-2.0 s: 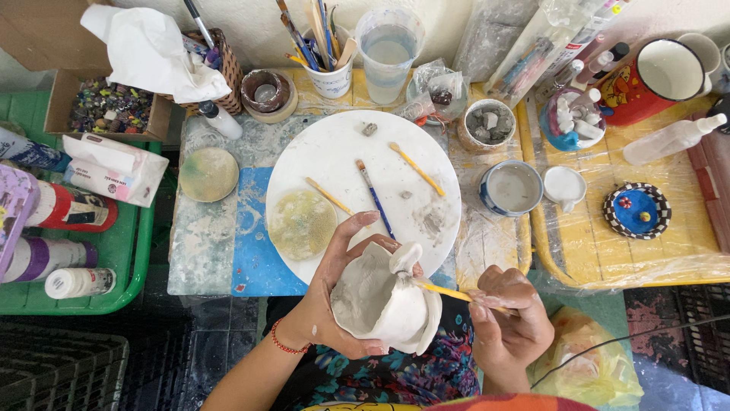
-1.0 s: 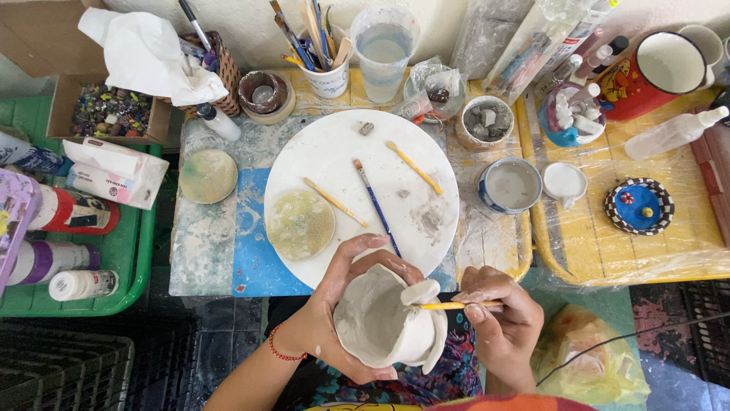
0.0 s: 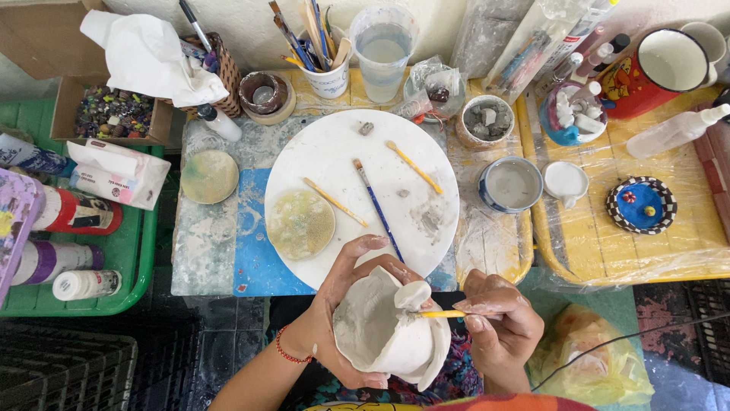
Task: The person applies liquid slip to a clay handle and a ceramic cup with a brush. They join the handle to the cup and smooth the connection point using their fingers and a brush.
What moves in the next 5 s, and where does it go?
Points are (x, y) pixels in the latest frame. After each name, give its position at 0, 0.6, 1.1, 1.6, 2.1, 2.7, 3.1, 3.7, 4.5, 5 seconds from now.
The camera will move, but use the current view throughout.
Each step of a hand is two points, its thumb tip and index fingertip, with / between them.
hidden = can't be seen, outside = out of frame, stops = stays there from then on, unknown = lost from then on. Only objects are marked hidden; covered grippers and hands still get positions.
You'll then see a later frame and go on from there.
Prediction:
white clay cup with handle: (391, 326) (391, 324) (379, 311) (387, 309) (397, 325) (392, 335) (385, 336) stops
yellow-handled paintbrush: (459, 314) (466, 313) (484, 311) (482, 318) (485, 319) (470, 321) (473, 315) (462, 326) (467, 318) (460, 317)
left hand: (381, 384)/(385, 238) (383, 382)/(387, 239) (390, 365)/(367, 241) (399, 353)/(386, 252) (385, 375)/(390, 213) (363, 365)/(403, 222) (348, 360)/(401, 220) (356, 364)/(398, 217) (349, 356)/(405, 220) (340, 348)/(415, 228)
right hand: (468, 315)/(468, 306) (480, 314)/(482, 308) (509, 315)/(516, 307) (498, 321)/(505, 306) (503, 323)/(512, 318) (472, 321)/(483, 320) (486, 318)/(495, 318) (474, 329)/(478, 321) (478, 323)/(483, 315) (463, 320)/(473, 315)

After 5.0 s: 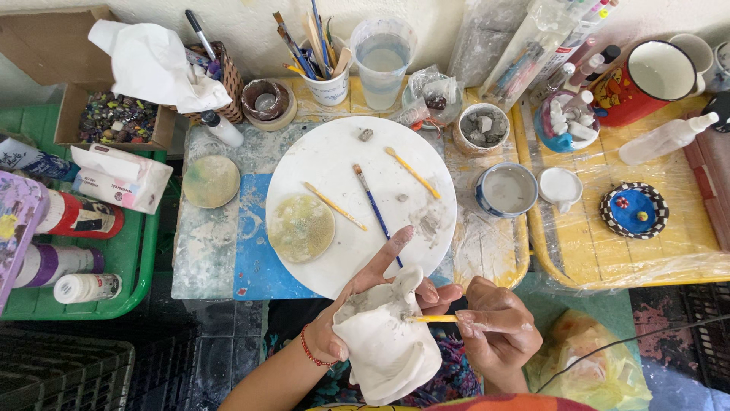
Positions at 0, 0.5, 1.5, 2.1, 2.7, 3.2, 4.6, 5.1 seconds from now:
white clay cup with handle: (386, 336) (380, 341) (385, 330) (387, 321) (384, 317) (383, 321) (380, 325) (378, 336)
yellow-handled paintbrush: (459, 319) (470, 316) (454, 334) (453, 327) (448, 318) (467, 319) (448, 322) (453, 328)
left hand: (340, 346)/(414, 231) (334, 350)/(409, 219) (355, 359)/(393, 213) (367, 353)/(382, 207) (367, 349)/(374, 204) (358, 349)/(386, 207) (342, 346)/(389, 216) (333, 334)/(412, 231)
right hand: (462, 321)/(471, 316) (481, 318)/(488, 316) (465, 333)/(469, 325) (460, 325)/(474, 325) (457, 322)/(465, 318) (472, 324)/(484, 319) (458, 326)/(463, 316) (464, 329)/(468, 323)

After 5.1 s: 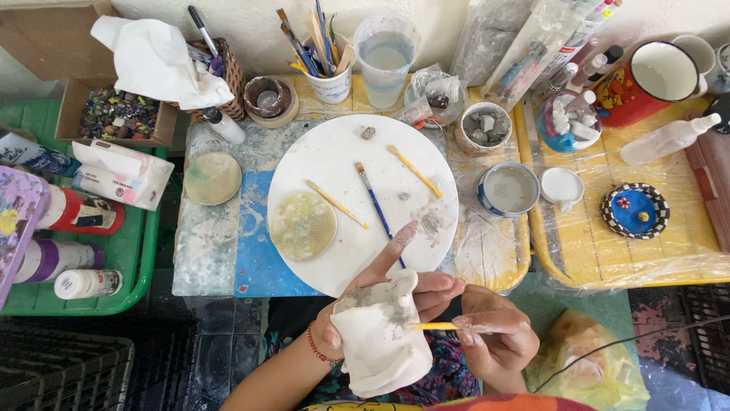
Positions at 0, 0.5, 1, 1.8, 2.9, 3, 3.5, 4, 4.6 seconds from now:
white clay cup with handle: (381, 335) (381, 340) (375, 330) (327, 249) (312, 252) (315, 255) (317, 251) (355, 247) (363, 256)
yellow-handled paintbrush: (455, 326) (452, 321) (462, 306) (423, 244) (423, 246) (413, 241) (444, 211) (470, 245) (468, 238)
left hand: (336, 332)/(415, 229) (370, 316)/(419, 233) (351, 316)/(408, 217) (261, 240)/(346, 144) (232, 251)/(347, 138) (236, 254)/(350, 136) (251, 251)/(333, 143) (344, 258)/(333, 173) (349, 261)/(351, 189)
right hand: (467, 327)/(471, 322) (460, 321)/(467, 316) (472, 307)/(480, 302) (433, 252)/(448, 246) (439, 246)/(448, 243) (429, 246)/(437, 239) (472, 229)/(482, 223) (482, 257)/(487, 253) (473, 242)/(478, 240)

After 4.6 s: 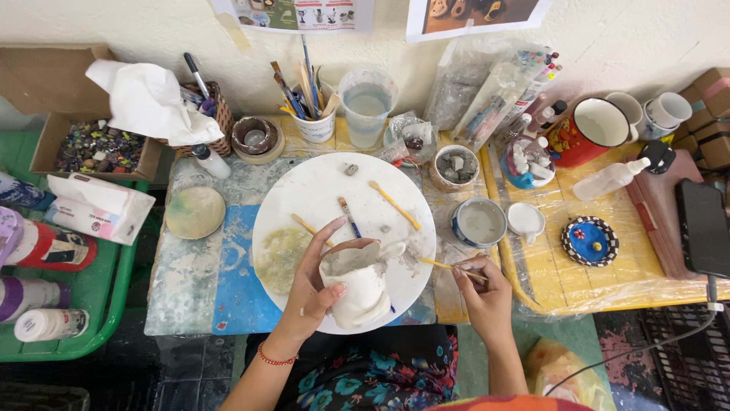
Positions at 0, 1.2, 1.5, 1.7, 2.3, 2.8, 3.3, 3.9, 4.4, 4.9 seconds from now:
white clay cup with handle: (357, 283) (353, 280) (362, 282) (364, 283) (343, 296) (333, 313) (335, 311) (339, 311) (341, 309) (340, 320)
yellow-handled paintbrush: (452, 268) (457, 284) (511, 252) (503, 250) (467, 261) (426, 292) (391, 269) (388, 260) (387, 258) (405, 253)
left hand: (345, 287)/(344, 220) (339, 276)/(345, 216) (348, 285)/(352, 223) (349, 289)/(356, 226) (318, 276)/(369, 229) (316, 286)/(375, 237) (316, 277)/(375, 237) (322, 270)/(376, 239) (329, 284)/(380, 244) (328, 299)/(382, 245)
right hand: (456, 273)/(461, 270) (462, 291)/(460, 285) (512, 256)/(518, 258) (500, 252)/(508, 253) (479, 271)/(483, 270) (436, 298)/(441, 293) (397, 270)/(399, 261) (395, 257)/(394, 249) (393, 255)/(393, 249) (414, 248)/(413, 243)

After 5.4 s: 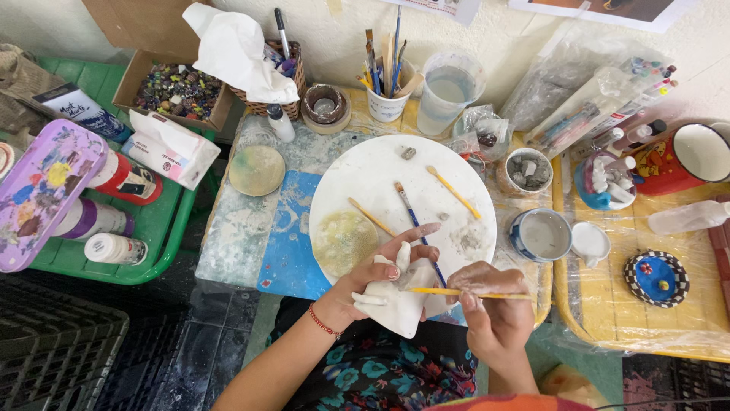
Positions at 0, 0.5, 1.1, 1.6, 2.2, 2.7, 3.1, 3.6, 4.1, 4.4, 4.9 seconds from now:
white clay cup with handle: (395, 296) (396, 293) (396, 301) (399, 298) (399, 302) (398, 305) (396, 309) stops
yellow-handled paintbrush: (468, 293) (467, 304) (480, 300) (470, 316) (465, 329) (479, 310) (481, 297) (480, 293) (464, 296) (465, 277) (479, 288)
left hand: (394, 272)/(437, 228) (397, 271)/(437, 228) (399, 282)/(439, 231) (401, 279)/(439, 231) (401, 287)/(438, 235) (401, 287)/(442, 235) (399, 289)/(442, 238) (397, 294)/(445, 240) (397, 299)/(446, 244) (394, 296)/(447, 247) (393, 292)/(445, 244)
right hand: (467, 294)/(476, 286) (466, 301)/(480, 293) (488, 300)/(497, 292) (472, 315)/(485, 307) (461, 327)/(470, 320) (484, 310)/(493, 305) (491, 298)/(499, 293) (481, 294)/(490, 287) (474, 295)/(481, 284) (473, 275)/(474, 265) (487, 287)/(496, 278)

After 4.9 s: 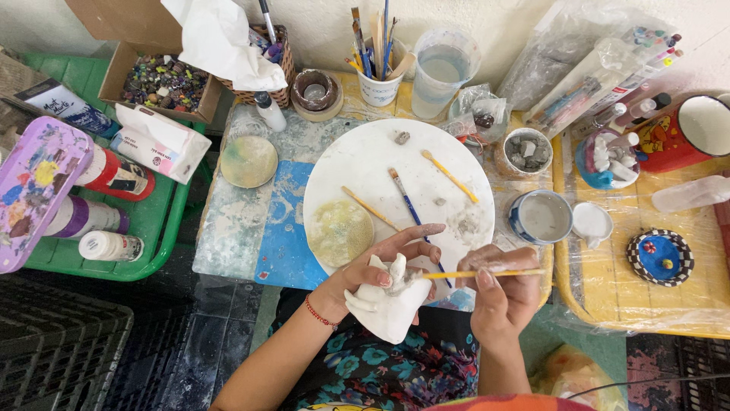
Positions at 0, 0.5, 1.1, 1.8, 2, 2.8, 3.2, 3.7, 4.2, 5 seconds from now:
white clay cup with handle: (389, 301) (389, 306) (388, 306) (388, 305) (389, 304) (388, 306) (388, 306) (388, 303) (388, 306) (405, 294)
yellow-handled paintbrush: (477, 274) (476, 266) (465, 247) (473, 275) (464, 277) (470, 270) (466, 253) (467, 259) (470, 260) (477, 294)
left hand: (387, 282)/(442, 231) (389, 286)/(444, 233) (387, 286)/(438, 252) (388, 286)/(420, 260) (388, 285)/(419, 261) (387, 286)/(416, 260) (386, 284)/(414, 262) (386, 280)/(417, 261) (389, 284)/(420, 260) (416, 281)/(426, 244)
right hand: (485, 273)/(494, 264) (483, 267)/(494, 258) (471, 245)/(477, 239) (482, 271)/(492, 263) (467, 275)/(476, 267) (475, 267)/(485, 258) (472, 252)/(480, 245) (473, 256)/(484, 251) (476, 259)/(485, 252) (486, 294)/(494, 288)

